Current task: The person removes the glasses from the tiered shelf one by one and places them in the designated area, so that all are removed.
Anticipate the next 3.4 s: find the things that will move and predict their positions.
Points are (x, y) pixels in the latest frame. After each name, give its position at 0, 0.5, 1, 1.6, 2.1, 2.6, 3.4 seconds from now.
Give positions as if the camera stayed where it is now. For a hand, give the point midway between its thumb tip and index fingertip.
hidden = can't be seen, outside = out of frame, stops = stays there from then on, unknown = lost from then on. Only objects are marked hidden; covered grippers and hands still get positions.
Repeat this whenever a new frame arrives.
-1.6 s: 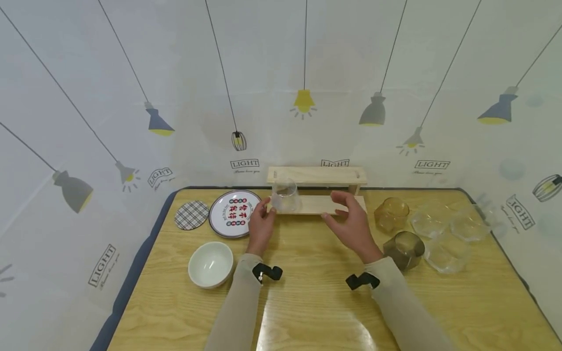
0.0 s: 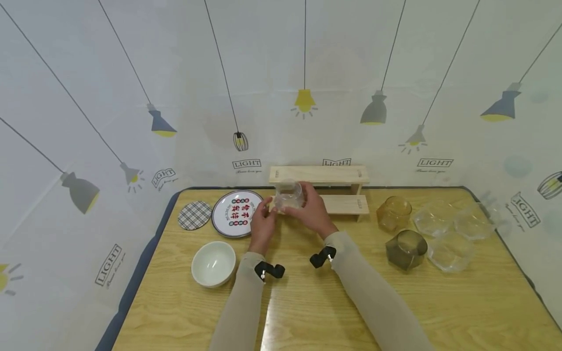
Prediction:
clear faceted glass cup: (289, 196) (300, 212) (321, 237) (370, 269) (432, 283) (504, 276) (503, 258)
right hand: (289, 195) (300, 210) (321, 234) (367, 263) (426, 276) (492, 265) (494, 252)

